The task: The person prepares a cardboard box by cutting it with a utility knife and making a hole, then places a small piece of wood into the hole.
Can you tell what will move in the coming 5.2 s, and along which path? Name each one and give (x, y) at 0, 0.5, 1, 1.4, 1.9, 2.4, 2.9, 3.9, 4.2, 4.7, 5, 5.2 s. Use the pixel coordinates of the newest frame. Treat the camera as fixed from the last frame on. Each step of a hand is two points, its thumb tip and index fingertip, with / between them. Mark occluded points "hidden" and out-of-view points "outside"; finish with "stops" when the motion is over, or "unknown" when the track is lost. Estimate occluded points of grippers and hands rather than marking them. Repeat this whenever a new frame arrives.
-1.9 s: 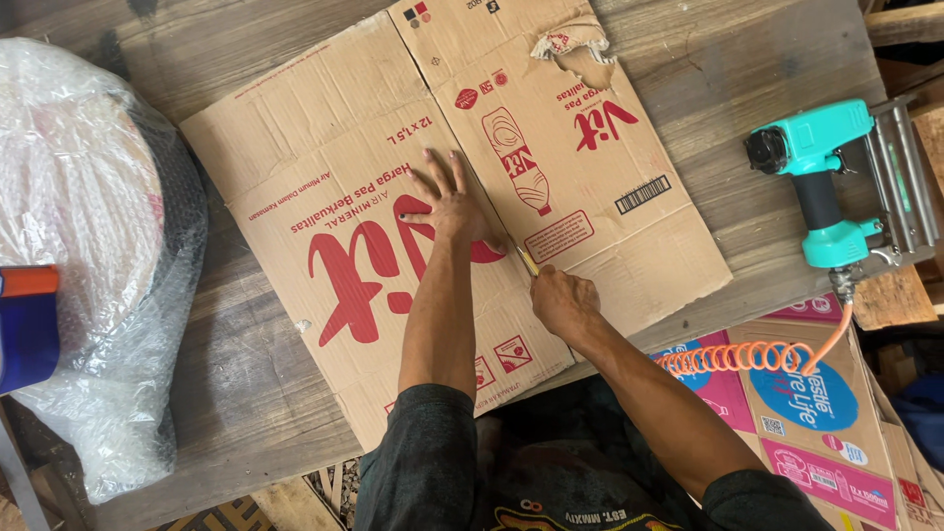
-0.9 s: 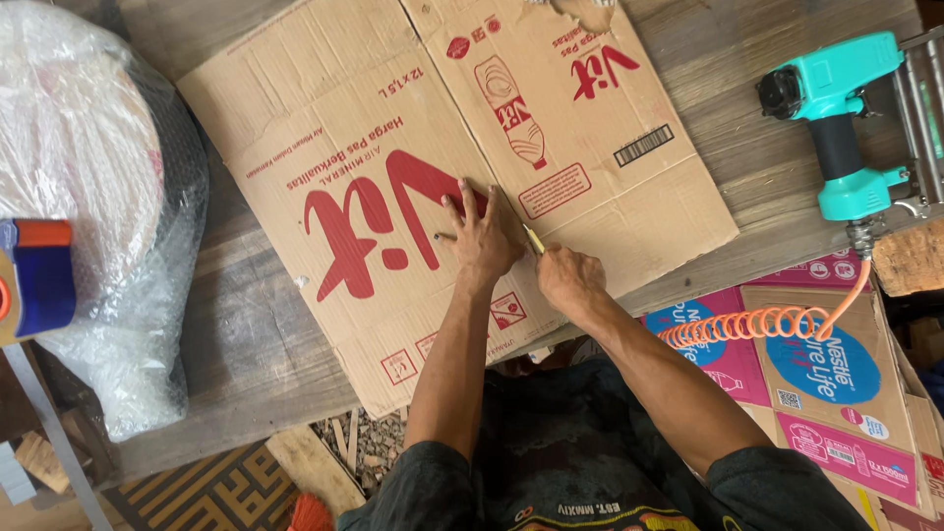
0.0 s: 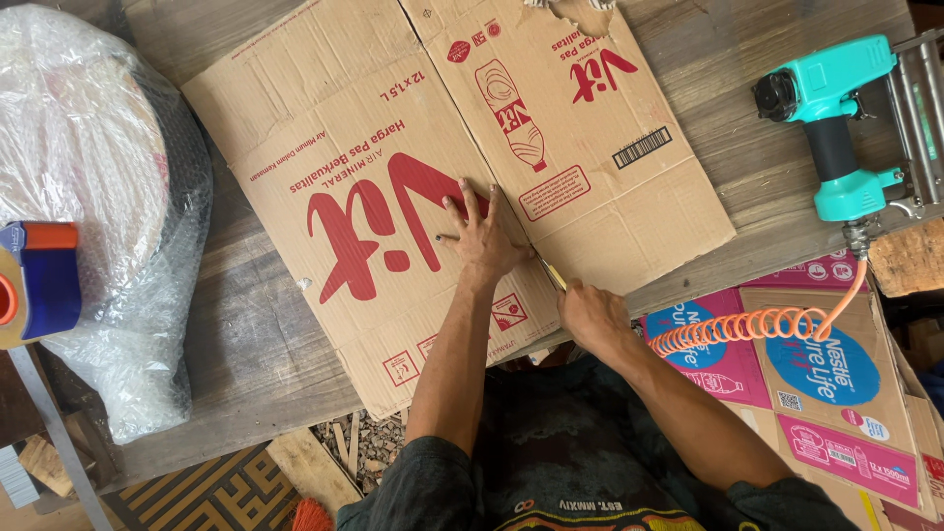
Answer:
flattened brown Vit cardboard box: (456, 156) (456, 156) (456, 156) (456, 156) (456, 156) (456, 156) (457, 153) (461, 217) stops
yellow utility knife: (556, 277) (577, 278) (583, 239) (544, 275) (545, 270) (545, 278) (550, 262) (536, 275) (547, 225) (555, 210) (565, 221) (536, 195)
left hand: (530, 256)/(494, 189) (541, 258)/(486, 194) (543, 261)/(485, 206) (549, 290)/(495, 223) (541, 303)/(501, 232) (533, 322)/(501, 238) (539, 339)/(529, 255) (463, 247)/(447, 216) (460, 193)/(437, 128) (444, 175)/(443, 100) (440, 167)/(432, 120) (450, 172)/(439, 120)
right hand: (557, 287)/(576, 301) (567, 295)/(586, 311) (556, 275)/(579, 269) (547, 303)/(558, 299) (543, 295)/(554, 290) (546, 304)/(557, 303) (549, 288)/(560, 295) (536, 304)/(544, 310) (535, 253)/(552, 265) (550, 237)/(557, 251) (558, 245)/(567, 251) (530, 222)/(540, 229)

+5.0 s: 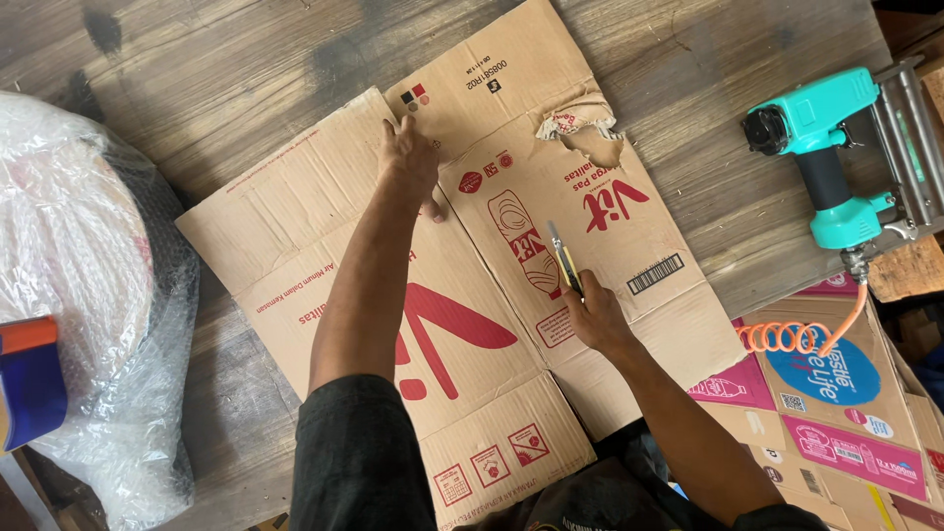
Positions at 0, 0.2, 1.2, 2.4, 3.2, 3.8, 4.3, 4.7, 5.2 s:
yellow utility knife: (568, 265) (538, 246) (482, 212) (473, 198) (478, 202) (476, 199) (474, 191) (478, 200) (480, 207)
left hand: (436, 218)/(423, 170) (448, 227)/(432, 174) (465, 225)/(445, 168) (461, 222)/(439, 173) (460, 220)/(435, 168) (456, 219)/(434, 168) (454, 192)/(439, 164) (455, 218)/(437, 173) (462, 234)/(431, 181)
right hand: (564, 291)/(572, 294) (535, 275)/(545, 279) (492, 241)/(499, 241) (489, 229)/(494, 223) (499, 231)/(504, 226) (497, 227)/(500, 227) (491, 226)/(497, 225) (500, 234)/(506, 233) (487, 227)/(506, 241)

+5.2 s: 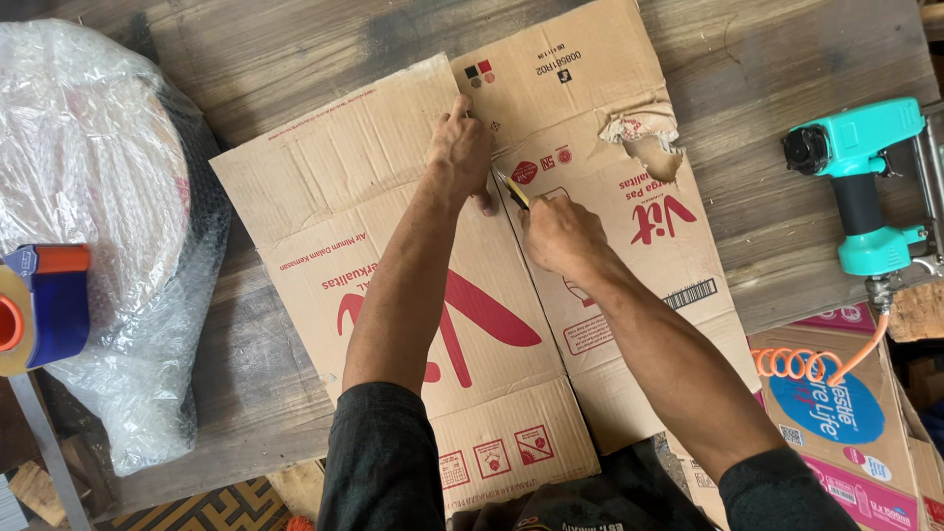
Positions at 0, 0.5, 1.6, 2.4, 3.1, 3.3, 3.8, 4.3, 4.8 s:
flattened brown Vit cardboard box: (487, 254) (487, 258) (484, 256) (481, 248) (488, 248) (489, 252) (484, 247) (486, 245) (479, 236)
yellow utility knife: (518, 193) (519, 192) (526, 238) (534, 258) (523, 246) (521, 249) (533, 273) (557, 305) (557, 253)
left hand: (492, 220)/(468, 165) (500, 224)/(478, 163) (489, 187)/(481, 166) (517, 226)/(492, 180) (521, 210)/(510, 210) (514, 207)/(504, 208) (515, 200)/(501, 202) (517, 206)/(502, 206) (511, 213)/(499, 216)
right hand: (522, 213)/(538, 230) (540, 225)/(538, 237) (558, 278)/(551, 272) (545, 289)/(558, 294) (520, 263)/(534, 261) (530, 278)/(540, 277) (542, 300)/(549, 301) (556, 323)/(571, 330) (564, 271)/(564, 295)

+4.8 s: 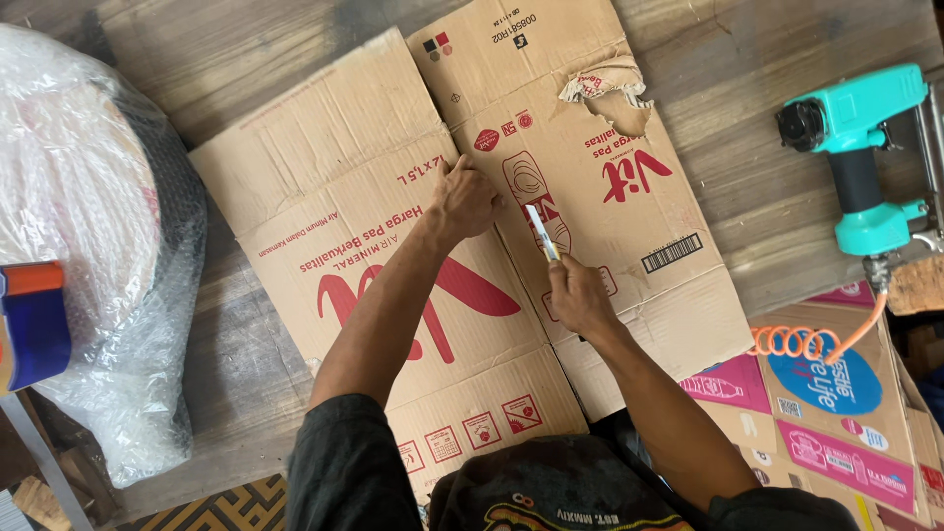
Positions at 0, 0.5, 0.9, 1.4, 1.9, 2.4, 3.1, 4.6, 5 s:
flattened brown Vit cardboard box: (468, 229) (471, 188) (465, 177) (463, 177) (466, 172) (463, 169) (462, 167) (474, 139) (473, 139)
yellow utility knife: (547, 245) (508, 204) (499, 190) (501, 194) (521, 221) (539, 250) (554, 272) (547, 187) (548, 193)
left hand: (499, 203)/(487, 207) (490, 148)/(477, 161) (485, 146)/(479, 150) (487, 146)/(485, 149) (487, 144)/(483, 146) (486, 145)/(483, 147) (508, 183)/(494, 176) (512, 184)/(506, 155) (512, 183)/(506, 153)
right hand: (555, 263)/(556, 287) (513, 217)/(524, 226) (510, 210)/(519, 216) (513, 210)/(524, 218) (528, 242)/(543, 248) (548, 275)/(561, 280) (556, 286)/(570, 291) (550, 202)/(564, 205) (558, 213)/(567, 213)

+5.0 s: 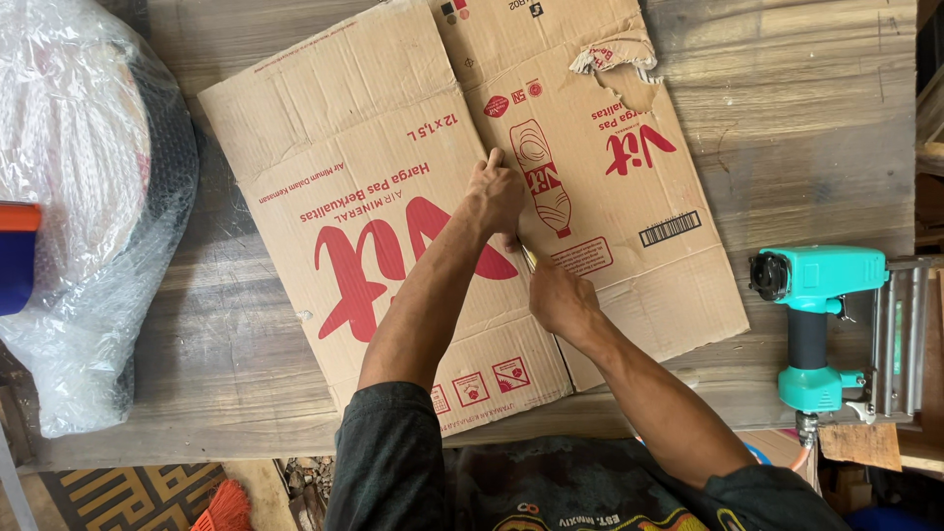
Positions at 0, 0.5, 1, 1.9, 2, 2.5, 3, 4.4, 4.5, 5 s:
flattened brown Vit cardboard box: (474, 189) (474, 187) (475, 186) (458, 199) (458, 200) (460, 182) (459, 172) stops
yellow utility knife: (529, 260) (543, 283) (556, 313) (555, 327) (557, 328) (559, 274) (564, 280) (560, 313) (568, 322) (575, 279)
left hand: (500, 240)/(502, 210) (505, 232)/(504, 206) (514, 240)/(507, 202) (512, 301)/(514, 253) (516, 304)/(513, 260) (518, 295)/(519, 249) (515, 279)/(514, 236) (516, 262)/(508, 228) (518, 263)/(507, 227) (518, 273)/(511, 233)
right hand: (533, 283)/(543, 283) (558, 312)/(561, 310) (566, 340)/(572, 341) (554, 337)/(567, 343) (555, 338)/(569, 344) (553, 288)/(568, 296) (564, 290)/(572, 300) (580, 339)/(580, 339) (586, 345)/(587, 348) (580, 301)/(579, 308)

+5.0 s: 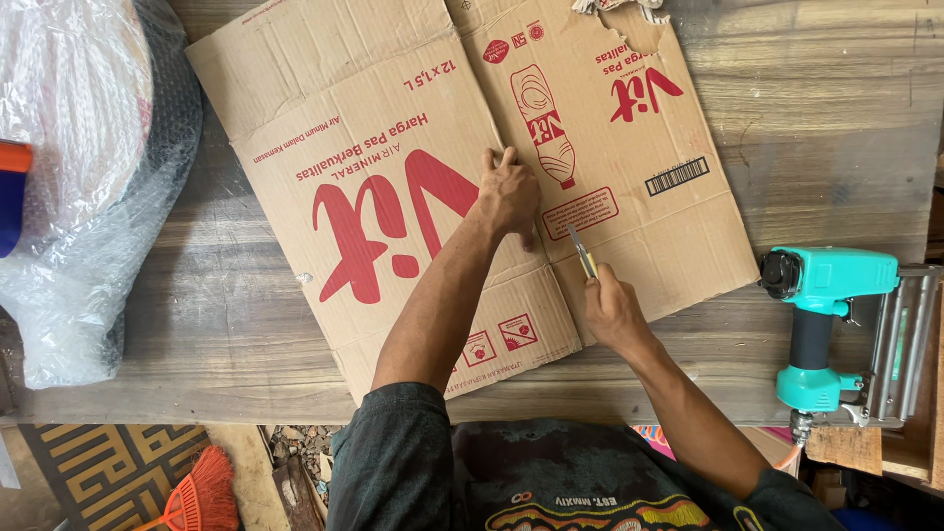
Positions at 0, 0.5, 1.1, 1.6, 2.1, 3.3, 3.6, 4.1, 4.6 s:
yellow utility knife: (586, 261) (550, 255) (569, 299) (584, 267) (579, 225) (582, 215) stops
left hand: (528, 251)/(524, 210) (527, 248)/(521, 205) (528, 244)/(520, 205) (531, 248)/(520, 207) (544, 269)/(529, 227) (536, 263)/(540, 218) (533, 260)/(544, 223) (530, 258)/(540, 238) (537, 266)/(546, 237)
right hand: (589, 283)/(588, 290) (552, 278)/(562, 281) (576, 320)/(581, 324) (555, 289)/(589, 290) (553, 264)/(585, 248) (553, 262)/(589, 237) (552, 261)/(584, 241) (552, 263)/(582, 238) (554, 261)/(579, 233)

